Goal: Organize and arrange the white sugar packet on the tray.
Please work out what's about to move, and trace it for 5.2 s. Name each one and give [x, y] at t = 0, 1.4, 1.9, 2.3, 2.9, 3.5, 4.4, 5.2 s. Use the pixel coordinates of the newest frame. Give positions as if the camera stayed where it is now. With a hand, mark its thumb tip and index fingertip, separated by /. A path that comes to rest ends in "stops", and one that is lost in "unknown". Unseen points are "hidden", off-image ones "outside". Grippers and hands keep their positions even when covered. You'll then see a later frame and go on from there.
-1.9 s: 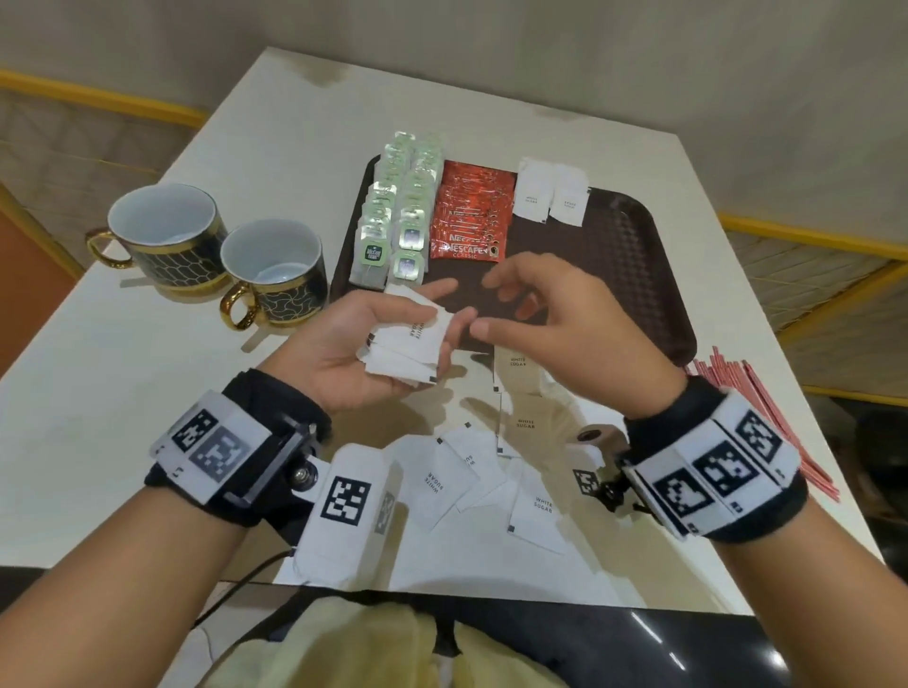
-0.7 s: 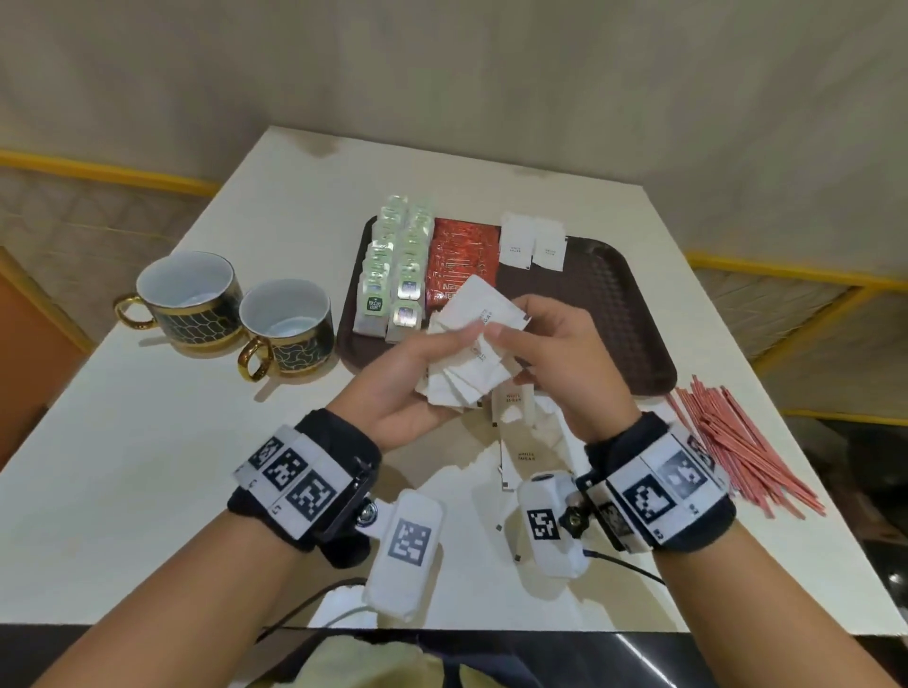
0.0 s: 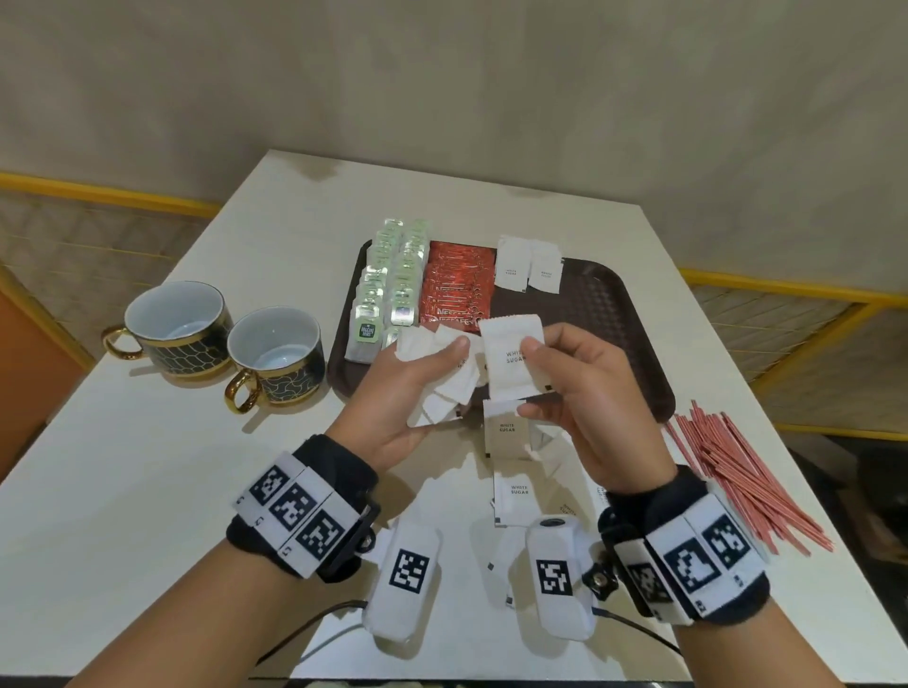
bunch of white sugar packets: [437, 373] [470, 380] [450, 363] [447, 353] [451, 352] [464, 349] [428, 349] [408, 355]
white sugar packet: [514, 355] [514, 332] [508, 354] [498, 336] [508, 329] [513, 316] [556, 272] [514, 271]
left hand: [468, 340]/[473, 324] [488, 343]/[500, 335] [465, 376]/[474, 348] [470, 347]/[474, 322] [478, 331]/[479, 312] [491, 324]/[485, 308] [456, 331]/[456, 316] [435, 334]/[434, 317]
right hand: [525, 343]/[519, 350] [516, 352]/[510, 343] [516, 341]/[511, 344] [512, 332]/[503, 337] [523, 324]/[515, 329] [521, 314]/[515, 316] [557, 277]/[564, 267] [522, 281]/[523, 270]

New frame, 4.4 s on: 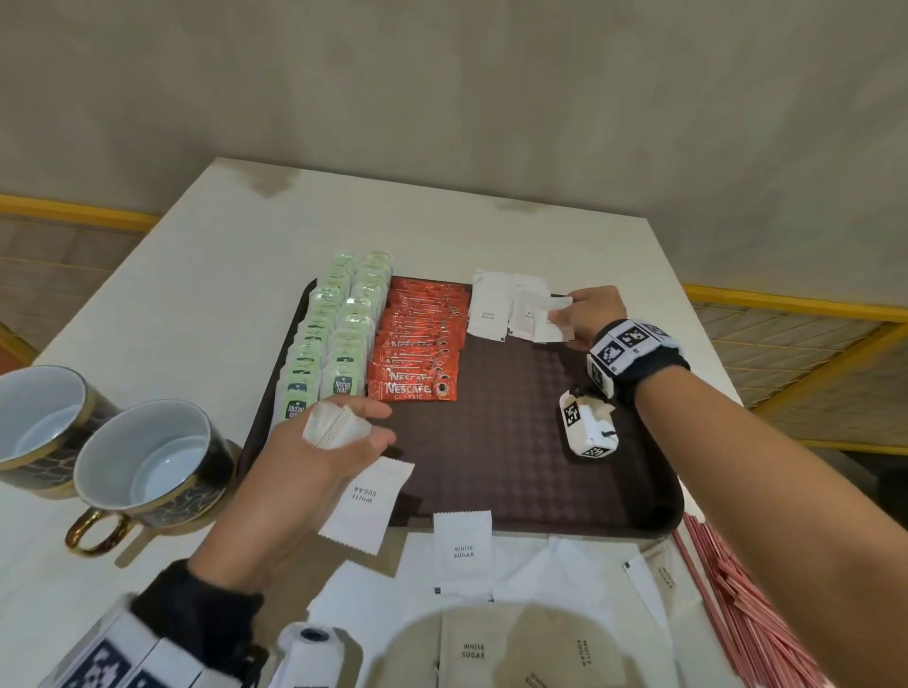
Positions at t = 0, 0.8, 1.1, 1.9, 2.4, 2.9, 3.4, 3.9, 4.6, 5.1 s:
bunch of white sugar packets: [352, 465] [321, 481] [312, 487] [336, 425] [352, 473] [346, 500] [353, 556] [387, 525] [366, 487] [342, 490]
white sugar packet: [542, 318] [487, 324] [487, 317] [482, 328] [477, 338] [477, 338] [477, 338] [477, 338] hidden hidden
white sugar packet: hidden hidden hidden hidden [462, 496] [457, 564] [420, 544] [447, 506] [507, 328] [525, 316]
left hand: [393, 436]/[394, 415] [362, 445]/[360, 422] [350, 452]/[348, 429] [352, 379]/[348, 362] [362, 470]/[404, 420] [385, 493]/[396, 433] [405, 547]/[433, 477] [440, 502]/[442, 453] [396, 437]/[400, 414] [371, 437]/[374, 413]
right hand: [544, 320]/[553, 306] [500, 329]/[500, 317] [497, 319]/[506, 300] [372, 351]/[413, 361] [471, 483]/[457, 429] [485, 531]/[474, 505] [456, 517]/[453, 496] [475, 467]/[464, 437] [510, 334]/[521, 315] [503, 304]/[514, 298]

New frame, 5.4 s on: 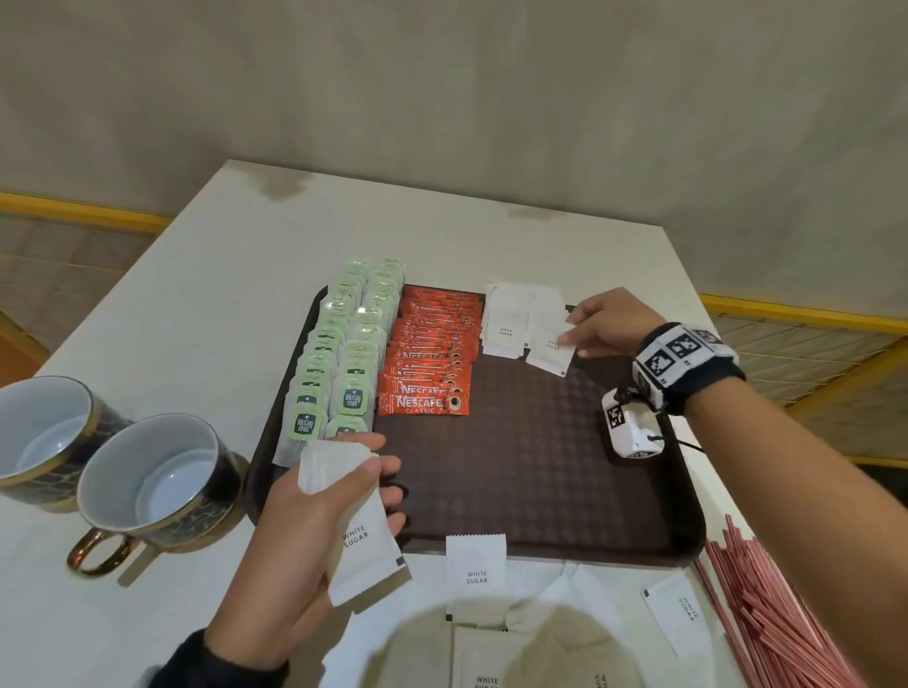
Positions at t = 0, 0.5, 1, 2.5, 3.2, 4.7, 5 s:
bunch of white sugar packets: [352, 518] [351, 523] [341, 526] [371, 490] [386, 464] [348, 484] [376, 481]
white sugar packet: [552, 345] [546, 343] [544, 344] [530, 377] [530, 377] hidden hidden
white sugar packet: hidden hidden hidden [463, 481] [449, 460] [545, 344] [544, 342]
left hand: [385, 462]/[388, 435] [384, 468]/[386, 444] [370, 466]/[377, 442] [399, 475]/[412, 437] [408, 445]/[409, 409] [369, 444]/[380, 420] [377, 436]/[400, 423]
right hand: [561, 344]/[569, 331] [553, 335]/[568, 319] [536, 351]/[563, 316] [472, 509]/[474, 498] [440, 467]/[451, 450] [539, 356]/[566, 351] [535, 347]/[565, 349]

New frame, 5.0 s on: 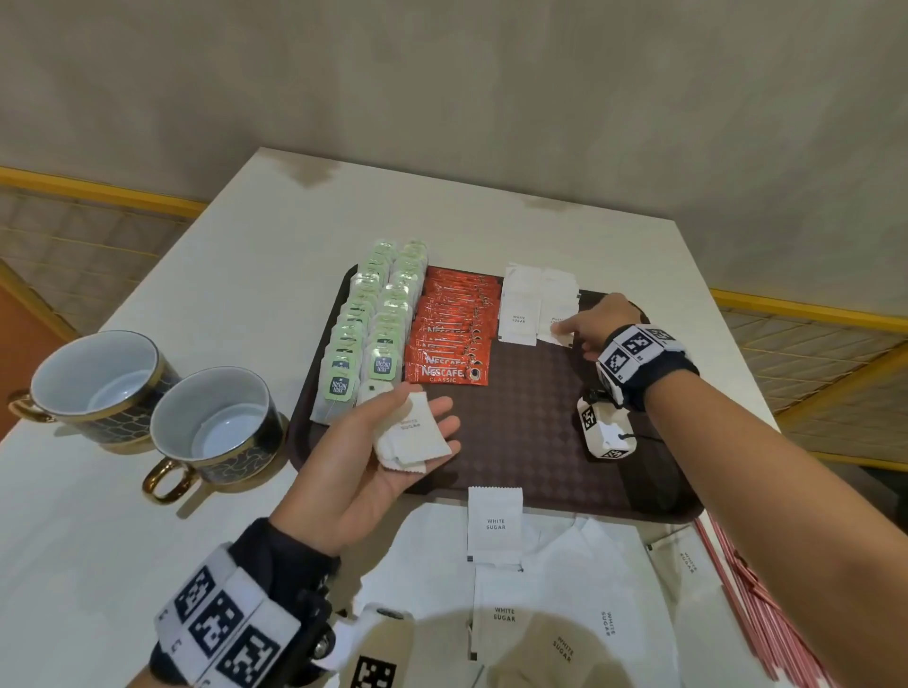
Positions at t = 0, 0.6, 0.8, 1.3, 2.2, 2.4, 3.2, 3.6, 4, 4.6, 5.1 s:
bunch of white sugar packets: [409, 431] [441, 443] [441, 445] [423, 441] [289, 406] [269, 410] [295, 420] [323, 414] [353, 408] [401, 400] [378, 494]
white sugar packet: hidden hidden hidden hidden [416, 548] [416, 542] [417, 520] [479, 539] [481, 534] [464, 537] [538, 449]
white sugar packet: hidden hidden hidden hidden outside outside outside outside outside outside [418, 686]
left hand: [411, 390]/[430, 382] [475, 454]/[478, 403] [443, 418]/[474, 404] [443, 417]/[447, 389] [315, 370]/[339, 353] [299, 382]/[325, 364] [320, 406]/[341, 400] [389, 568]/[384, 527] [390, 538]/[392, 543] [449, 424]/[438, 405] [433, 463]/[438, 461]
right hand: [550, 327]/[578, 330] [488, 433]/[491, 413] [545, 402]/[545, 395] [493, 447]/[501, 446] [412, 538]/[403, 544] [358, 540]/[354, 526] [428, 484]/[411, 506] [478, 505]/[473, 523] [487, 510]/[480, 515] [474, 508]/[479, 507] [553, 433]/[548, 443]

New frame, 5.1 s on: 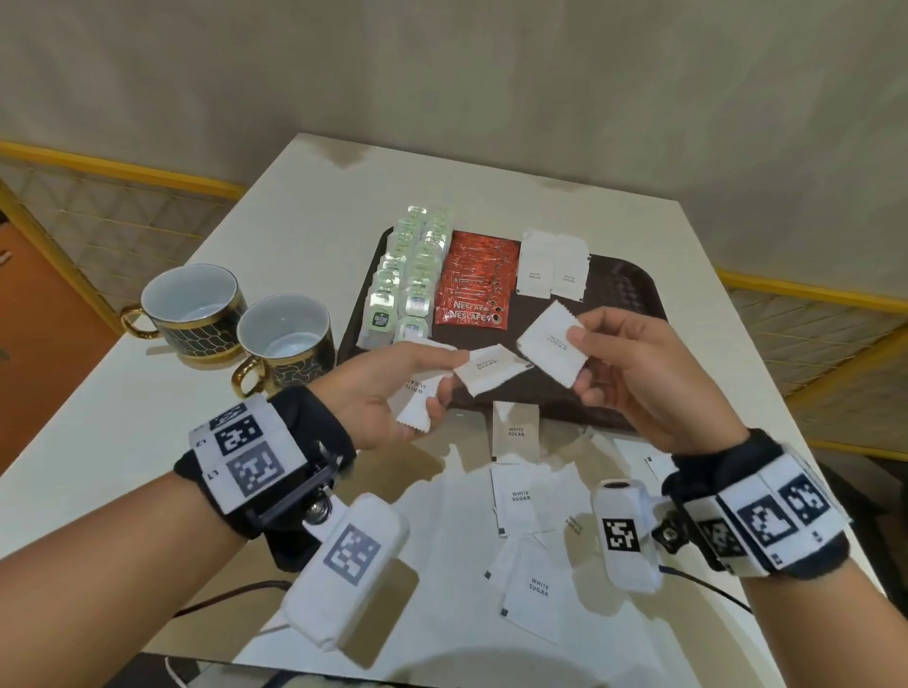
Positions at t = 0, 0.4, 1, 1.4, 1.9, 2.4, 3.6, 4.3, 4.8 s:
bunch of white sugar packets: [423, 386] [440, 350] [468, 344] [468, 308] [424, 311] [415, 318] [492, 324] [468, 337] [474, 352]
white sugar packet: [555, 343] [524, 381] [514, 368] [547, 308] [569, 284] [556, 288] hidden hidden [562, 279]
left hand: [469, 358]/[470, 364] [494, 332]/[487, 340] [507, 365]/[500, 347] [507, 334]/[503, 310] [466, 323]/[466, 302] [453, 315]/[458, 303] [499, 302]/[519, 304] [459, 297]/[496, 304] [483, 367]/[504, 337]
right hand: [568, 330]/[563, 337] [524, 354]/[529, 365] [510, 338]/[515, 337] [562, 307]/[564, 292] [577, 289]/[579, 274] [569, 280]/[574, 265] [540, 312]/[538, 293] [536, 311]/[542, 314] [480, 353]/[496, 335]

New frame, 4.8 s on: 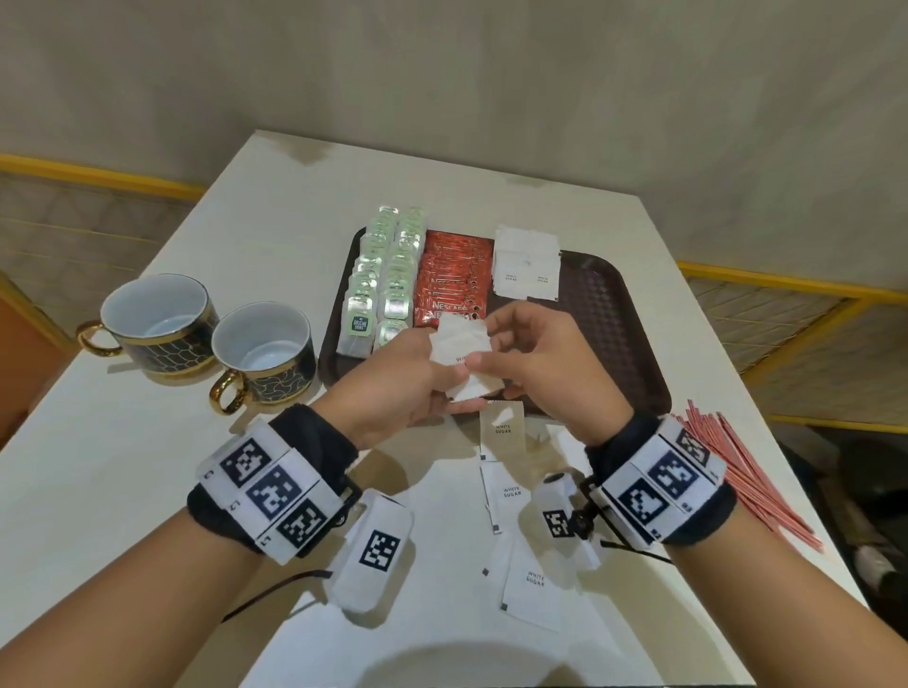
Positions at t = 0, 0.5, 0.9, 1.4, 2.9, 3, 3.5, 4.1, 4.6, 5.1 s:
bunch of white sugar packets: [463, 355] [429, 331] [464, 353] [489, 361] [508, 290] stops
white sugar packet: [501, 428] [501, 428] [501, 428] [501, 428] [501, 428] [501, 428] [517, 424] hidden hidden [470, 394]
white sugar packet: [654, 449] [654, 449] [654, 449] [654, 449] [654, 449] [654, 449] hidden hidden hidden [546, 436]
left hand: [471, 368]/[490, 337] [434, 339]/[421, 330] [450, 314]/[473, 321] [482, 384]/[472, 336] [479, 377]/[483, 353] [474, 377]/[477, 353] [545, 434]/[540, 408] [510, 541]/[511, 469] [495, 487]/[461, 430] [475, 394]/[462, 389]
right hand: [468, 355]/[482, 336] [498, 341]/[501, 338] [475, 348]/[484, 351] [497, 358]/[500, 340] [517, 287]/[519, 273] [516, 285]/[518, 270] [615, 338]/[611, 339] [590, 503]/[587, 512] [507, 485]/[550, 454] [551, 419]/[555, 415]

